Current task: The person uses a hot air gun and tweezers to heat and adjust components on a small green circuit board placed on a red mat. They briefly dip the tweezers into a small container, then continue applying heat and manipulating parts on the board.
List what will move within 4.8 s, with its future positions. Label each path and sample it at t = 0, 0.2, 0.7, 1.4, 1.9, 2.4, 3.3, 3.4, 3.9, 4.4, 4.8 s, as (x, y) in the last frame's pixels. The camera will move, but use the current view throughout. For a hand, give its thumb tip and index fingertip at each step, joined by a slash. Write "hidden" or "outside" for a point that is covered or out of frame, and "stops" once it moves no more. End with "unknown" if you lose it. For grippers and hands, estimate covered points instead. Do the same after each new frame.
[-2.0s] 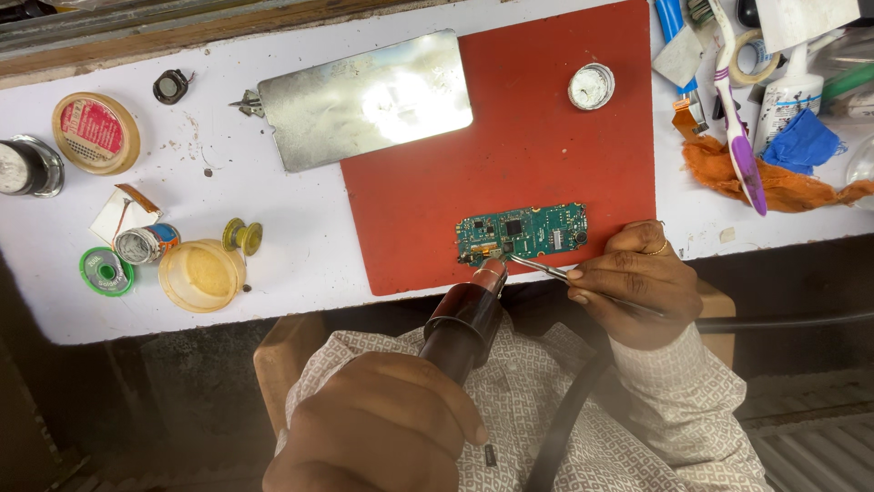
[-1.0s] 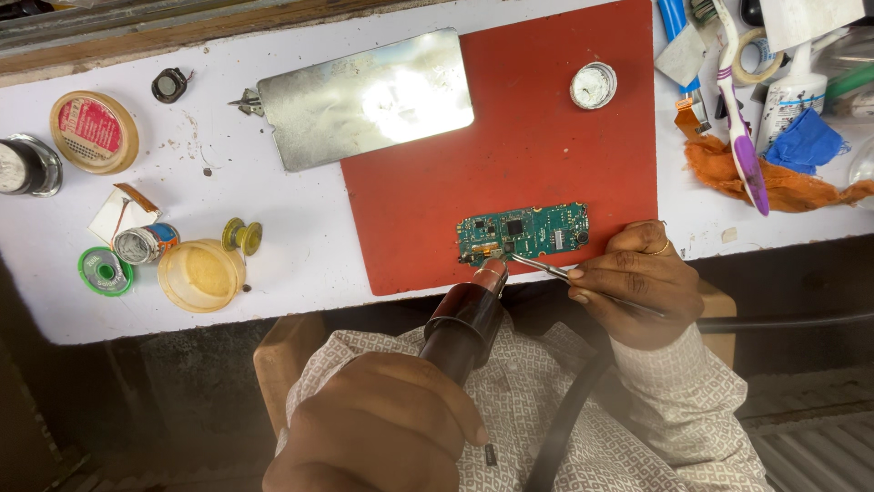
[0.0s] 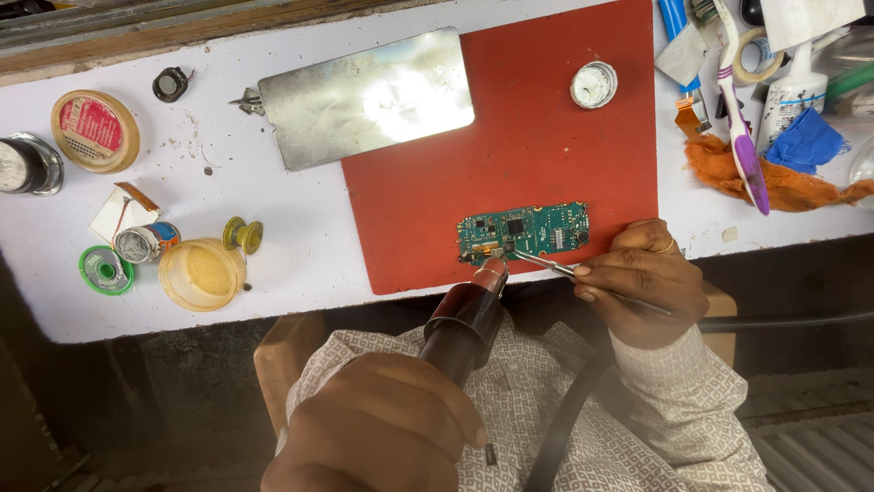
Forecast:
left hand: outside/(382, 491) outside/(384, 489) outside outside/(381, 482) outside/(401, 483) outside/(391, 478) outside/(391, 485) outside/(390, 485) outside/(389, 484) outside/(400, 484) outside/(400, 488)

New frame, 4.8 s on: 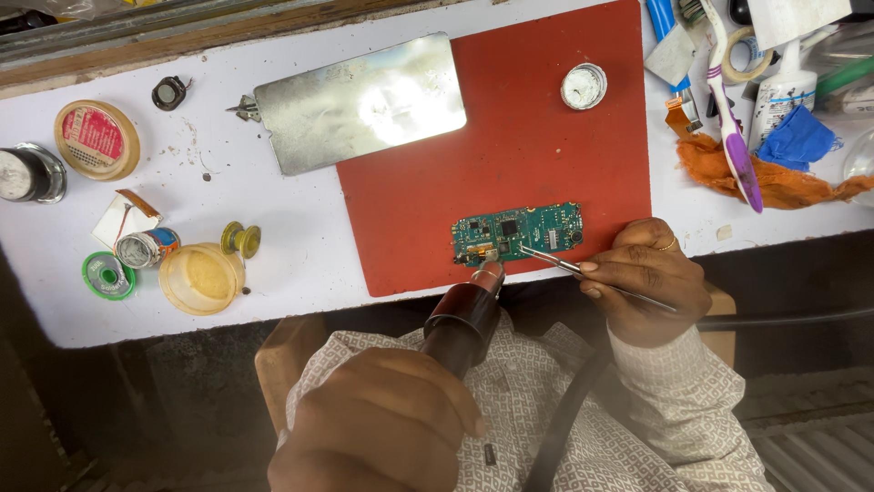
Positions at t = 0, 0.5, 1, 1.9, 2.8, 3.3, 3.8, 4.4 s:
black hot air gun: (459, 327) (463, 316) (465, 329) (468, 320) (463, 318) (464, 320) (491, 383) outside
metal tweezers: (597, 279) (598, 280) (598, 281) (598, 281) (599, 283) (597, 280) (732, 334) (633, 250)
left hand: outside/(399, 490) outside/(401, 480) outside outside/(403, 485) outside/(399, 480) outside/(393, 480) outside outside
right hand: (574, 276)/(589, 269) (578, 278)/(591, 270) (574, 279)/(590, 269) (576, 278)/(591, 268) (577, 279)/(593, 269) (575, 278)/(590, 268) (729, 350)/(717, 313) (610, 255)/(623, 231)

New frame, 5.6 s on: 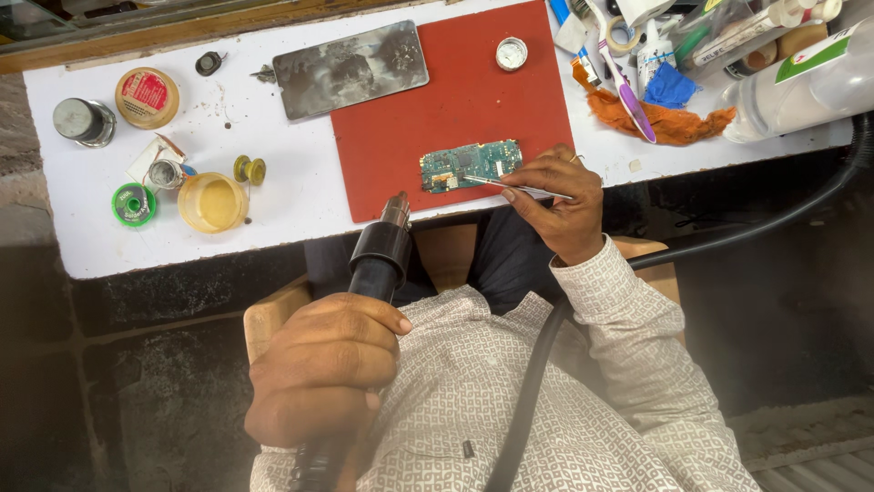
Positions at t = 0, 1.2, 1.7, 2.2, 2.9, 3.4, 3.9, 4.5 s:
black hot air gun: (378, 264) (790, 93) hidden hidden outside hidden hidden hidden
metal tweezers: (519, 189) hidden hidden hidden hidden hidden hidden (586, 158)
left hand: (386, 383)/(354, 402) outside (694, 323)/(746, 295) (433, 276)/(418, 242) (401, 284)/(387, 254) (399, 276)/(384, 247) (422, 258)/(411, 219) (433, 226)/(421, 183)
right hand: (503, 192)/(508, 179) (805, 348)/(828, 315) unknown

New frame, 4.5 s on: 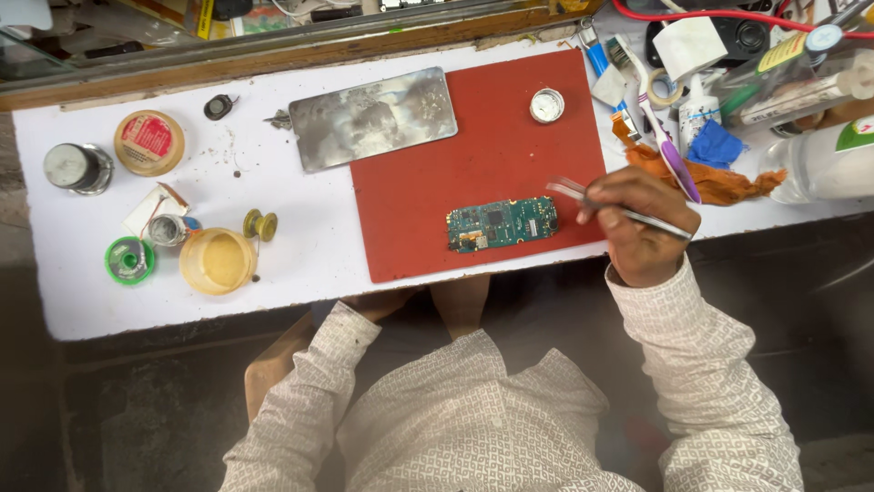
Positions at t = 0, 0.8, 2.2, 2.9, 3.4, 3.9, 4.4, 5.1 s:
metal tweezers: (621, 210) (598, 251) (574, 259) stops
left hand: (445, 264)/(435, 219) (433, 272)/(421, 231) stops
right hand: (603, 208)/(595, 190) (574, 250)/(583, 236) (555, 264)/(555, 249) (552, 269)/(551, 252) (550, 267)/(548, 251) (551, 267)/(549, 252) (549, 267)/(548, 254) (551, 262)/(550, 246)

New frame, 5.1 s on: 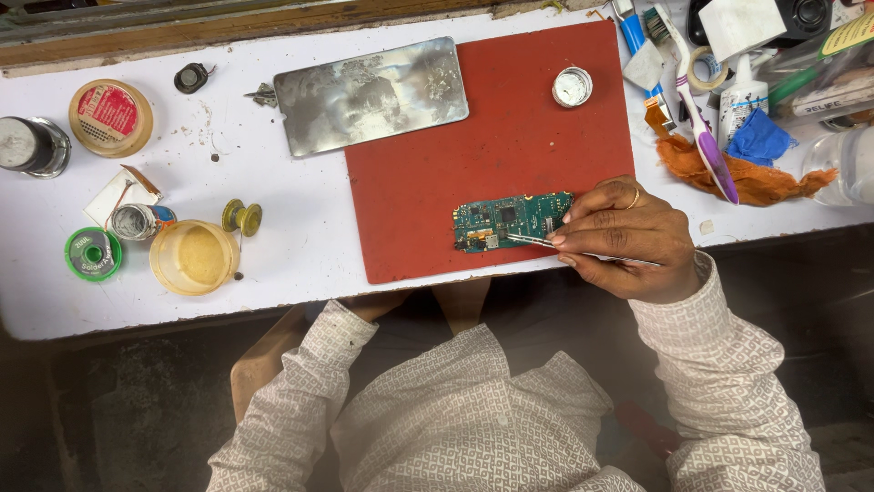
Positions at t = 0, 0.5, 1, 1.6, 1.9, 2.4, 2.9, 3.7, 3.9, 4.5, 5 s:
metal tweezers: (584, 251) (584, 253) (584, 254) (584, 252) (584, 252) (583, 250) (583, 250) (583, 239) (582, 239) (589, 234) (630, 195)
left hand: (438, 257)/(426, 209) (437, 257)/(424, 208) (432, 257)/(422, 214) (433, 258)/(422, 213) (434, 256)/(422, 211) (436, 254)/(422, 207) (436, 254)/(422, 207) (440, 257)/(424, 205) (439, 258)/(425, 205) (440, 262)/(428, 214) (485, 365)/(476, 347)
right hand: (563, 255)/(564, 239) (563, 256)/(565, 240) (561, 260)/(562, 243) (561, 258)/(562, 242) (562, 257)/(562, 241) (562, 257)/(561, 238) (561, 254)/(562, 238) (561, 244)/(563, 226) (558, 245)/(560, 227) (566, 239)/(573, 218) (609, 190)/(619, 173)

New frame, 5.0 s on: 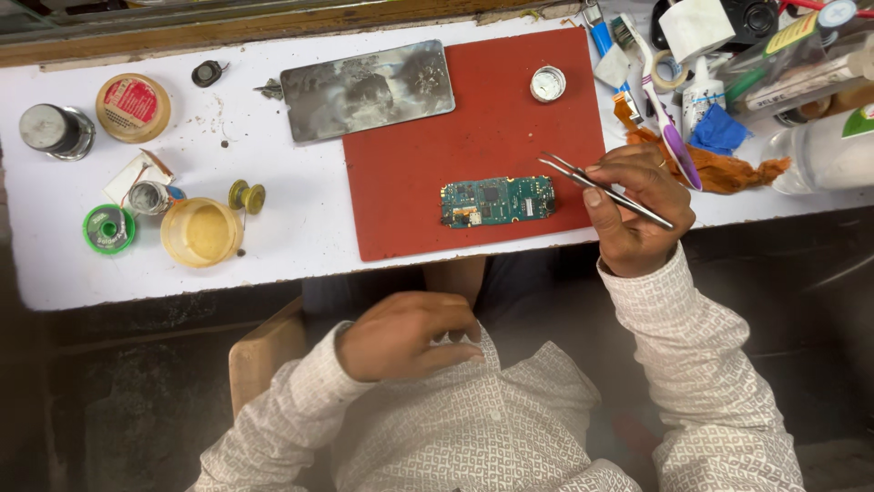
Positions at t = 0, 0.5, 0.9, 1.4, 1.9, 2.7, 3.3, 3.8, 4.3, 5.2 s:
metal tweezers: (608, 191) (616, 176) (618, 177) (622, 177) (623, 177) (623, 175) (619, 175) stops
left hand: (474, 356)/(466, 340) (458, 226)/(443, 174) (456, 221)/(441, 179) (458, 226)/(442, 180) stops
right hand: (588, 187)/(597, 171) (596, 168)/(604, 156) (597, 170)/(607, 155) (605, 171)/(614, 154) (605, 170)/(613, 153) (606, 170)/(612, 153) (602, 171)/(608, 153) stops

